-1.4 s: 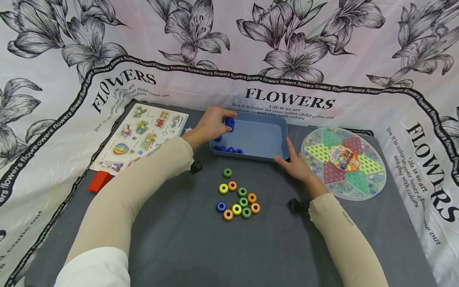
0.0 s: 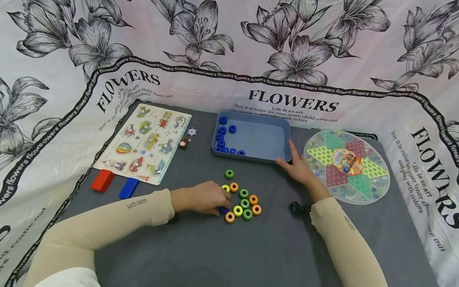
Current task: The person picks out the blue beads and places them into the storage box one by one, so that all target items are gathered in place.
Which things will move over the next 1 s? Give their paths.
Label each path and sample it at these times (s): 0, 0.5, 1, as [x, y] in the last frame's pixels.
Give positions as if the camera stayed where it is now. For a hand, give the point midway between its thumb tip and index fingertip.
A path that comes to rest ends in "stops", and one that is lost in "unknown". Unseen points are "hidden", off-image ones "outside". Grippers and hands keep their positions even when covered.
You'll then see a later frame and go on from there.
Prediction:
blue ring bead: [222, 210] [229, 187] [242, 142]
left hand: [227, 212] [236, 190] [248, 147]

